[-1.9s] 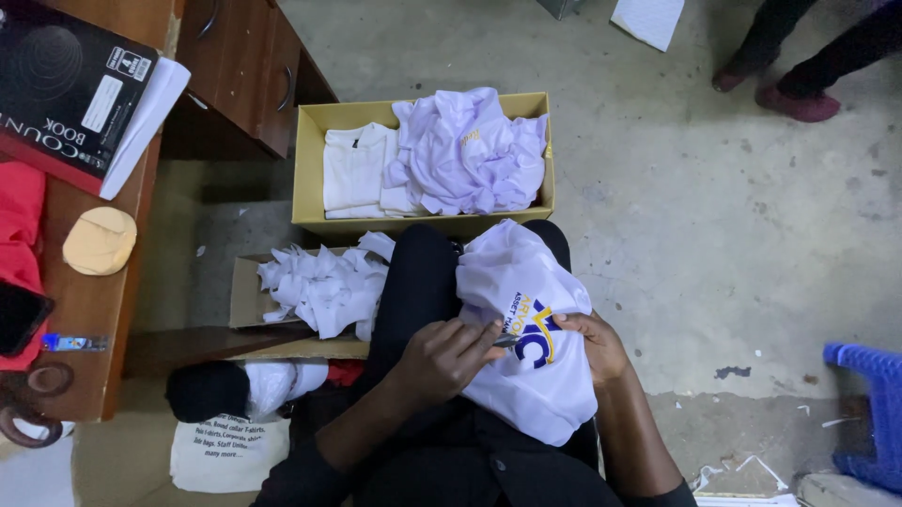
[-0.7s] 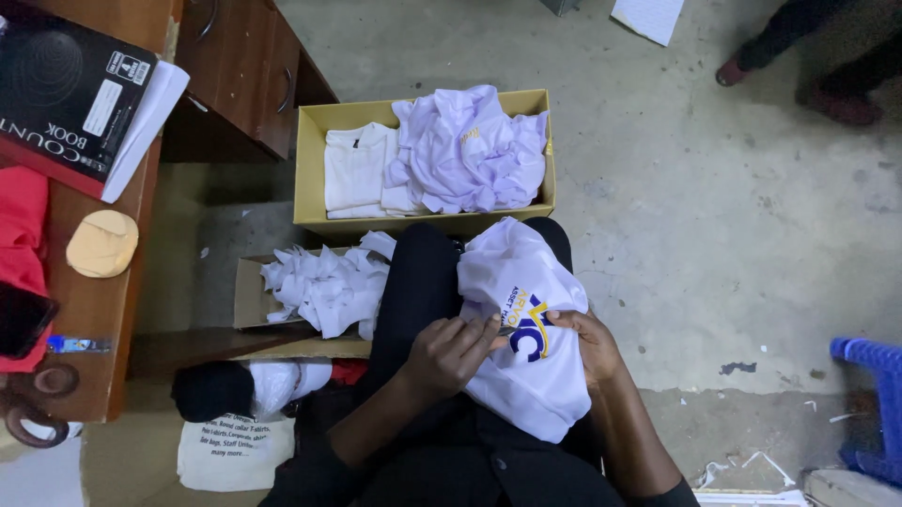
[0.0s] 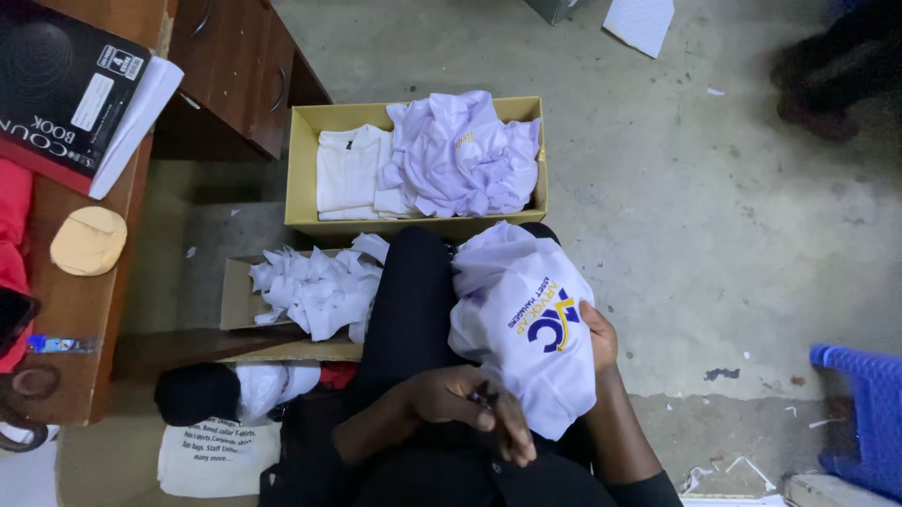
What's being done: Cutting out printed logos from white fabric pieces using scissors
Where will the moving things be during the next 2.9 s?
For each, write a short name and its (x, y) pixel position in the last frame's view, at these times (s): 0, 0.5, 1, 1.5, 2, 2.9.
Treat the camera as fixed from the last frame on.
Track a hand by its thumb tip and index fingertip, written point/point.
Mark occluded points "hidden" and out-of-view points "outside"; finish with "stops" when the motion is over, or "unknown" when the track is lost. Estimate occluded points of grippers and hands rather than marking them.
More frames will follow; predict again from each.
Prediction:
white shirt with embroidered logo: (523, 324) (522, 294) (522, 268) (508, 307) (487, 284) (505, 286)
purple thread snips: (486, 400) (216, 263) (130, 271) (41, 280) stops
white backing fabric piece: hidden hidden hidden (517, 333) (503, 317) (547, 316)
left hand: (491, 427)/(521, 440) (224, 264)/(195, 253) (16, 301)/outside (497, 357)/(497, 358) (491, 304)/(496, 292) (509, 322)/(473, 278)

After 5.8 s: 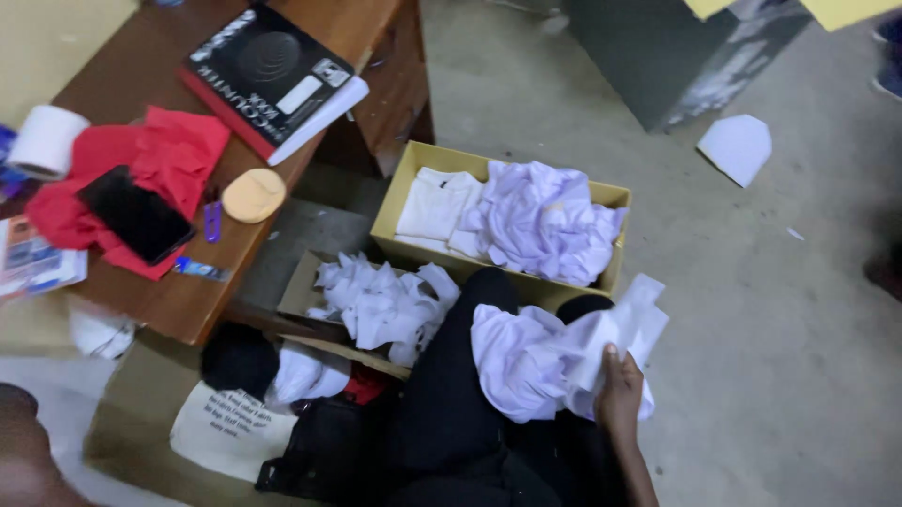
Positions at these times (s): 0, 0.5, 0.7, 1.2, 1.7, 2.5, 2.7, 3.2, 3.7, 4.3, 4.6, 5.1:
white shirt with embroidered logo: (550, 361) (550, 358) (556, 358) (557, 353) (555, 351) (555, 358) (561, 358) (577, 338) (564, 337) (563, 338) (566, 334) (594, 335)
large black-handled scissors: hidden (530, 415) (532, 404) (543, 386) (548, 378) (543, 364) (545, 375) (536, 396) (546, 389) (552, 383) (545, 384) (543, 398)
white backing fabric piece: (620, 335) (630, 332) (638, 332) (619, 352) (608, 358) (604, 378) (614, 382) (647, 366) (623, 377) (606, 389) (620, 399) (681, 388)
right hand: (610, 347)/(599, 360) (632, 334)/(618, 341) (636, 336)/(628, 352) (602, 353)/(598, 376) (577, 374)/(598, 413) (649, 383)/(611, 352) (641, 381)/(618, 366) (639, 383)/(637, 388) (607, 390)/(611, 402) (586, 404)/(590, 419) (618, 391)/(619, 370) (678, 395)/(674, 403)

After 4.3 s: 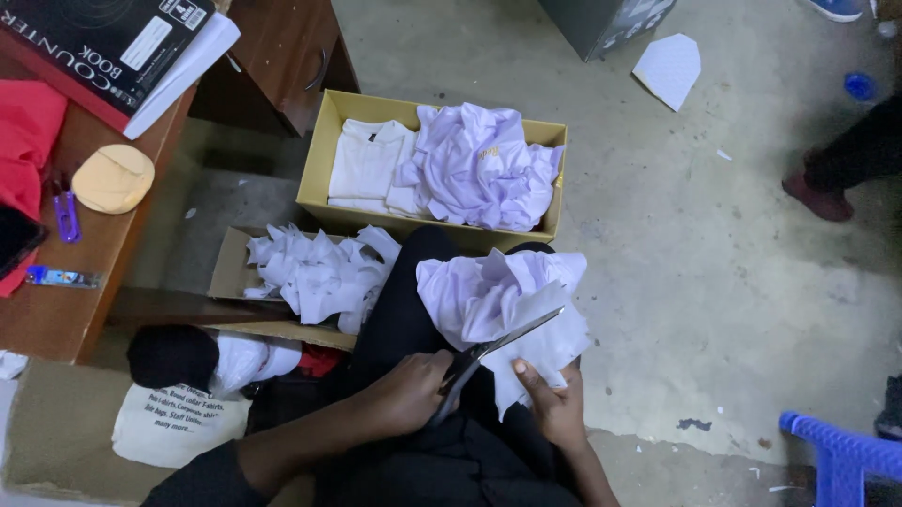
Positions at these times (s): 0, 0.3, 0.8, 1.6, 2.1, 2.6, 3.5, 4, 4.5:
white shirt with embroidered logo: (493, 299) (498, 293) (522, 294) (509, 293) (504, 286) (500, 282) (602, 274) (576, 219) (504, 320)
large black-handled scissors: (482, 349) (476, 349) (470, 364) (474, 365) (473, 362) (477, 353) (470, 328) (399, 277) (503, 310)
white backing fabric piece: (538, 345) (553, 352) (608, 338) (578, 353) (548, 362) (525, 366) (695, 296) (565, 355) (574, 411)
left hand: (454, 398)/(447, 388) (431, 374)/(433, 366) (442, 399)/(433, 382) (430, 396)/(429, 389) (438, 399)/(430, 390) (446, 397)/(436, 383) (437, 371)/(430, 358) (422, 345)/(431, 326) (514, 364)/(500, 345)
right hand: (520, 363)/(525, 377) (551, 345)/(552, 323) (605, 345)/(603, 352) (575, 357)/(572, 357) (546, 369)/(551, 381) (517, 378)/(516, 380) (725, 278)/(730, 267) (588, 347)/(564, 353) (585, 367)/(580, 366)

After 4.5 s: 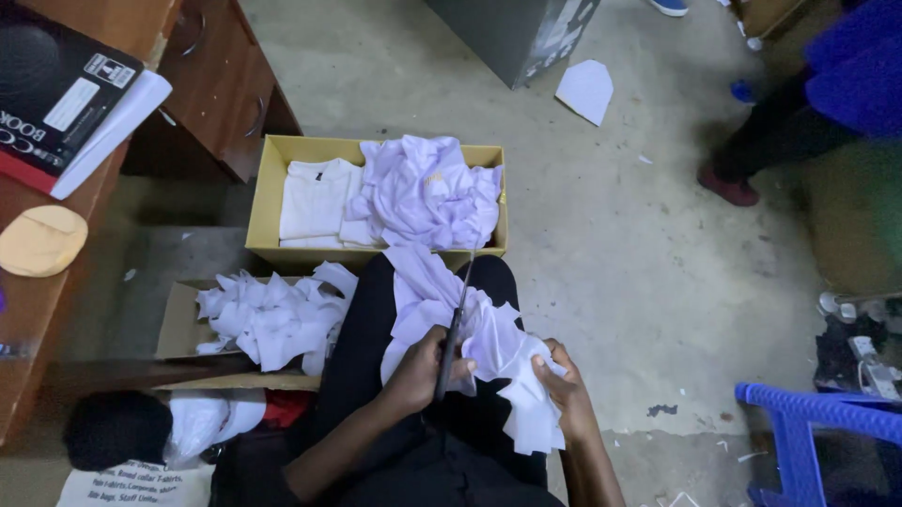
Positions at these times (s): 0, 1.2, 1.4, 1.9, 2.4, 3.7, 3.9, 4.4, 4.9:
white shirt with embroidered logo: (458, 327) (433, 327) (426, 323) (435, 307) (425, 321) (482, 284) (484, 281) (484, 307) (492, 306)
large black-handled scissors: (457, 318) (439, 386) (434, 384) (391, 338) (240, 299) (403, 293) (448, 260) (528, 319) (503, 295)
white backing fabric piece: (533, 401) (503, 402) (487, 402) (435, 393) (271, 336) hidden hidden hidden hidden
left hand: (473, 367)/(458, 352) (406, 433)/(393, 426) (405, 434)/(394, 426) (409, 395)/(401, 366) (253, 321)/(243, 320) (436, 305)/(410, 287) (465, 283)/(446, 274) (528, 366)/(523, 343) (521, 359)/(517, 340)
right hand: (536, 358)/(533, 359) (484, 365)/(490, 363) (472, 371)/(500, 376) (427, 367)/(429, 362) (412, 312)/(409, 297) (555, 290)/(557, 285) (566, 292)/(567, 284) (494, 337)/(486, 350) (502, 343)/(493, 356)

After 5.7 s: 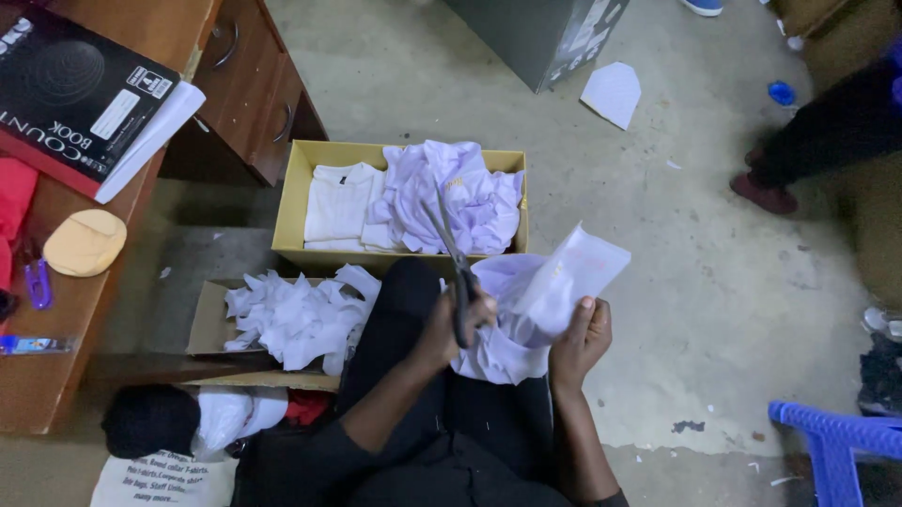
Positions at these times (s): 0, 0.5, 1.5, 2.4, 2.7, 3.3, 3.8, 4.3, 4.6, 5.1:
white shirt with embroidered logo: (521, 313) (523, 302) (510, 303) (487, 302) (491, 294) (503, 285) (502, 291) (488, 290) (479, 292) (477, 300)
large black-handled scissors: (459, 262) (487, 301) (442, 235) (454, 262) (441, 249) (478, 365) (473, 383) (475, 354) (469, 352) (436, 355)
left hand: (493, 305)/(484, 300) (512, 338)/(490, 320) (463, 294)/(459, 279) (450, 314)/(444, 305) (450, 307)/(467, 302) (455, 412)/(445, 420) (442, 436)/(429, 434) (464, 406)/(451, 401) (461, 398)/(453, 391) (389, 388)/(387, 367)
right hand: (595, 305)/(576, 314) (592, 306)/(589, 313) (587, 313)/(606, 304) (506, 324)/(518, 301) (439, 367)/(463, 325) (567, 298)/(559, 294) (567, 307)/(564, 296) (503, 338)/(520, 323) (505, 340)/(499, 319) (561, 310)/(512, 318)

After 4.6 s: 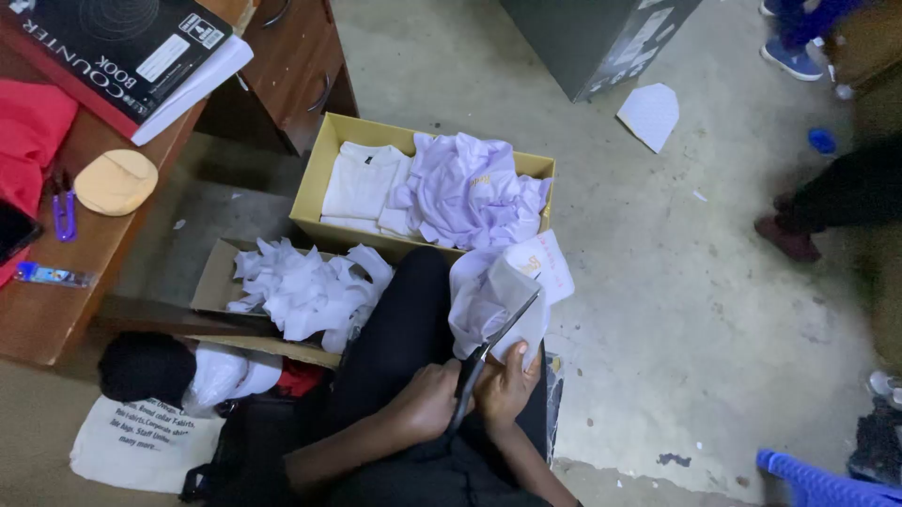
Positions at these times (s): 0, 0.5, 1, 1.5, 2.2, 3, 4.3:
white shirt with embroidered logo: (505, 293) (502, 300) (502, 304) (495, 307) (486, 308) (483, 303) (500, 311)
large black-handled scissors: (483, 351) (449, 349) (433, 379) (437, 383) (458, 355) (472, 349) (473, 373)
left hand: (469, 396)/(461, 387) (398, 374)/(399, 353) (385, 415)/(387, 410) (408, 434)/(390, 426) (434, 399)/(423, 387) (447, 384)/(437, 378) (430, 398)/(426, 397)
right hand: (525, 345)/(520, 322) (587, 324)/(533, 324) (505, 359)/(498, 351) (483, 372)/(478, 367) (484, 383)/(484, 362) (479, 371)/(490, 384) (538, 372)/(534, 358)

